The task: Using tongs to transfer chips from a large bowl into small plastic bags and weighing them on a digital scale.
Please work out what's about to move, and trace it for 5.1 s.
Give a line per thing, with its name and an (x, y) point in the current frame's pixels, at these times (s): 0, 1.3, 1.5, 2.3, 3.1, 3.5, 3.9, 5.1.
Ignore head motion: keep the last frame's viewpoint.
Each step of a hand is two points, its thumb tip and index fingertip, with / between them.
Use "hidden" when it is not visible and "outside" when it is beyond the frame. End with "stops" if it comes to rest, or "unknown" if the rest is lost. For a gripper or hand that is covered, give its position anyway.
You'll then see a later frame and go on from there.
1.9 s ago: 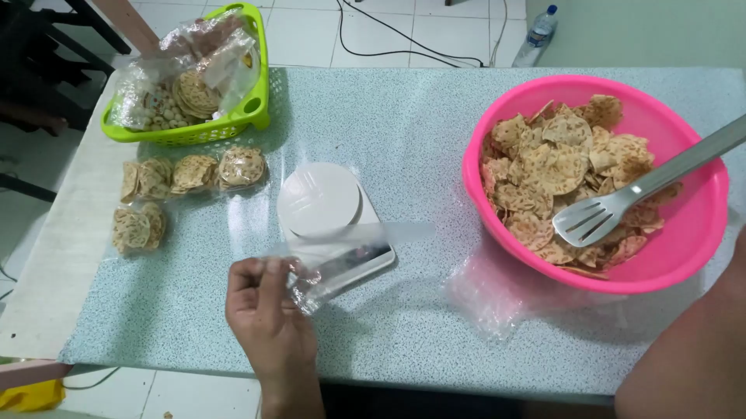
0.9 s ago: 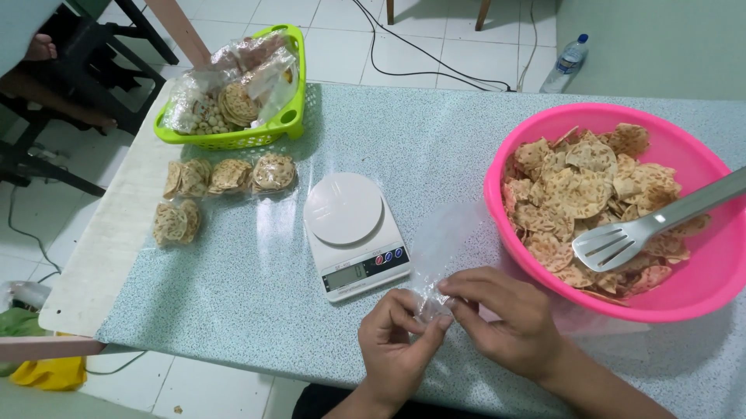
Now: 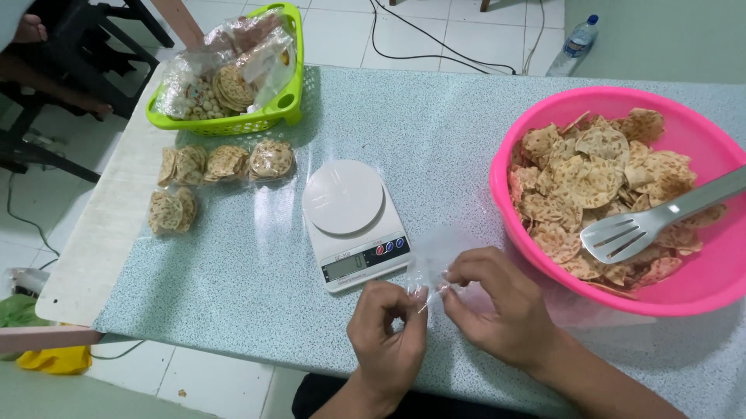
small clear plastic bag: (435, 263) (425, 282) (425, 292) (440, 235) (434, 233) (422, 239) (430, 231) (424, 243)
left hand: (425, 293)/(413, 309) (412, 292)/(415, 298) (416, 309)/(398, 312) (435, 292)/(409, 285) (421, 286)/(409, 269) (400, 285)/(402, 300) (432, 283)/(400, 299) (402, 274)/(395, 301)
right hand: (442, 292)/(450, 282) (441, 294)/(439, 272) (442, 313)/(445, 286) (447, 279)/(460, 285) (448, 279)/(455, 273) (440, 280)/(460, 291) (460, 273)/(479, 292) (456, 267)/(479, 283)

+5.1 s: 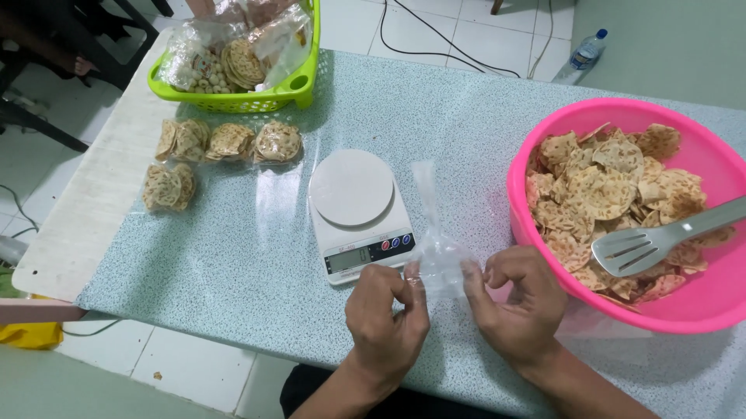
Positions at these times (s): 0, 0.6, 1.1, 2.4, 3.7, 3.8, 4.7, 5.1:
small clear plastic bag: (438, 239) (425, 249) (432, 277) (436, 255) (436, 247) stops
left hand: (414, 268)/(405, 295) (420, 270)/(410, 264) (403, 273)/(403, 293) (416, 269)/(409, 266) (427, 272)/(413, 281) (417, 273)/(408, 286) (427, 269)/(411, 286) (414, 269)/(411, 271)
right hand: (468, 265)/(492, 283) (458, 268)/(469, 256) (453, 273)/(480, 281) (455, 268)/(472, 271) (443, 274)/(467, 271) (451, 270)/(472, 282) (442, 274)/(467, 281) (452, 268)/(467, 269)

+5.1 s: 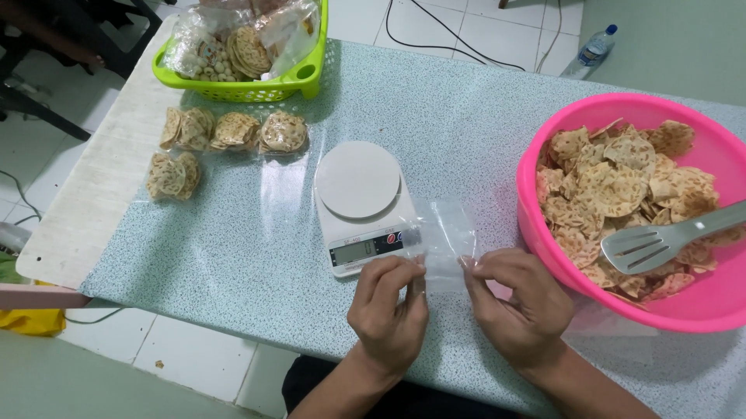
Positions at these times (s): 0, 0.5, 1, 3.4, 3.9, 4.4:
small clear plastic bag: (443, 242) (451, 256) (431, 289) (436, 259) (431, 267) (429, 267)
metal tongs: (674, 235) (674, 235) (674, 235) (702, 239) outside outside
left hand: (420, 266)/(418, 268) (430, 318)/(389, 234) (391, 266)/(388, 253) (416, 272)/(409, 247) (408, 270)/(408, 254) (410, 271)/(404, 252)
right hand: (459, 266)/(475, 267) (490, 263)/(505, 271) (468, 286)/(487, 280) outside outside outside

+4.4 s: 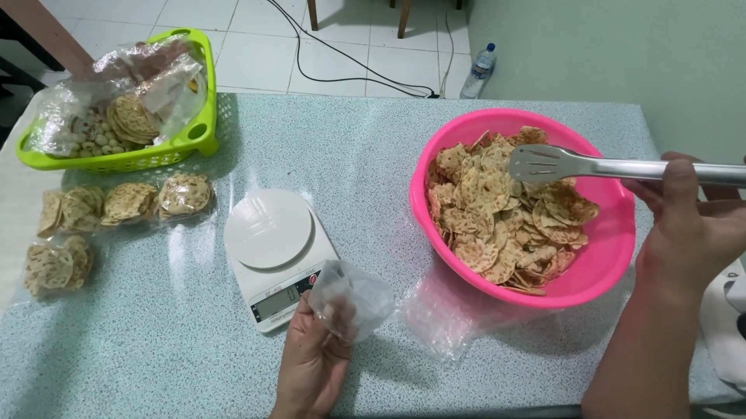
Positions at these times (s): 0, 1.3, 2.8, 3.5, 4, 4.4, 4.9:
small clear plastic bag: (352, 300) (364, 295) (366, 315) (361, 306) (356, 301) stops
metal tongs: (629, 170) (604, 182) (515, 269) (614, 180) (659, 189) (646, 194) (619, 204)
round tan chip: hidden hidden (366, 315) (354, 311) (345, 308) (352, 307) (352, 307)
left hand: (332, 310)/(327, 291) (339, 307)/(328, 292) (347, 323)/(337, 306) (330, 314)/(338, 299) (330, 306)/(335, 287) (336, 313)/(334, 302) (338, 312)/(337, 299)
right hand: (678, 159)/(688, 167) (669, 167)/(650, 166) (543, 271)/(577, 227) (712, 192)/(692, 175) outside outside/(728, 177) (708, 193)/(716, 181)

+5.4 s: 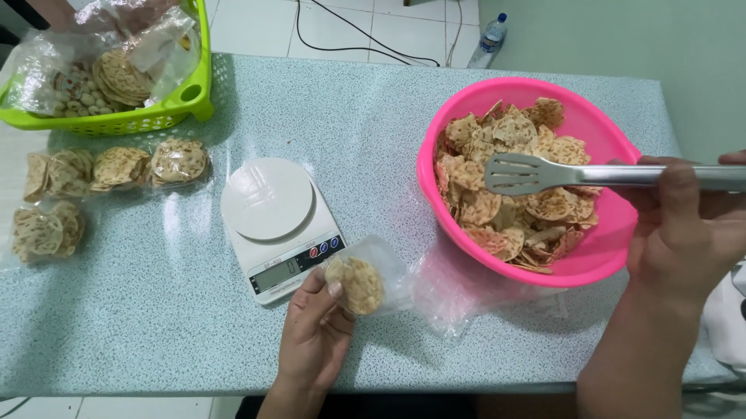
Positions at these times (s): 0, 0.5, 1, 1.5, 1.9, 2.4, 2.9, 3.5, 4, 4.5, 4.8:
small clear plastic bag: (367, 277) (393, 293) (383, 296) (395, 295) (353, 287) (362, 292) (372, 278) (377, 282) (365, 277) (358, 275) (366, 287)
metal tongs: (615, 176) (584, 241) (545, 246) (533, 256) (593, 186) (610, 187) (618, 190) (537, 246) (530, 248) (528, 247) (521, 261)
round tan chip: (357, 285) (384, 298) hidden hidden hidden hidden hidden hidden hidden hidden hidden
ragged golden chip: hidden (455, 286) (388, 288) hidden hidden hidden hidden hidden hidden hidden hidden
pale tan chip: hidden hidden hidden hidden hidden hidden (499, 194) (390, 264) (382, 264) (376, 260) (367, 280)
left hand: (338, 289)/(335, 276) (355, 297)/(365, 296) (358, 298)/(367, 284) (379, 312)/(375, 284) (326, 308)/(333, 275) (343, 307)/(340, 282) (354, 295)/(347, 274) (376, 309)/(369, 269) (365, 305)/(355, 271) (353, 298)/(342, 270) (367, 308)/(357, 273)
right hand: (679, 169)/(721, 161) (672, 203)/(643, 202) (598, 227)/(629, 185) (560, 255)/(592, 206) (702, 192)/(669, 172) (662, 167)/(689, 145) (725, 181)/(685, 169) (587, 239)/(626, 203) (586, 248)/(615, 208) (590, 246)/(610, 213) (570, 271)/(596, 230)

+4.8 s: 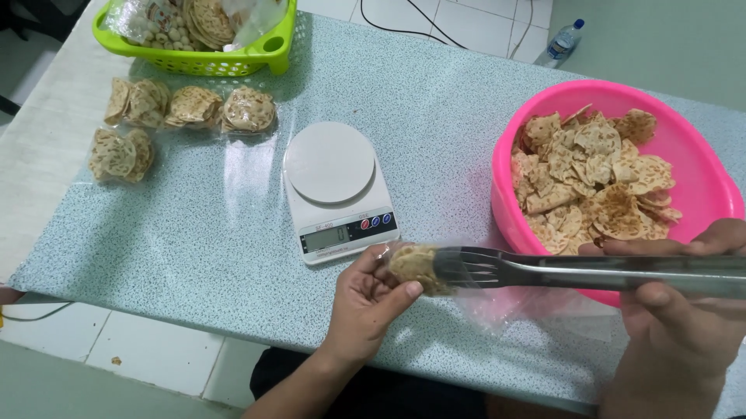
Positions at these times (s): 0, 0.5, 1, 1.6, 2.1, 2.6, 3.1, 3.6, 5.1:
small clear plastic bag: (422, 268) (416, 262) (413, 255) (414, 261) stops
metal tongs: (589, 272) (614, 266) outside (722, 179) (690, 224) (691, 220) (719, 202) (691, 226) (700, 208)
left hand: (421, 288)/(415, 252) (407, 271)/(408, 251) (387, 268)/(396, 240) (399, 267)/(405, 252) stops
right hand: (646, 292)/(687, 254) (710, 285)/(740, 240) outside outside outside (727, 196)/outside outside (745, 212)/outside outside

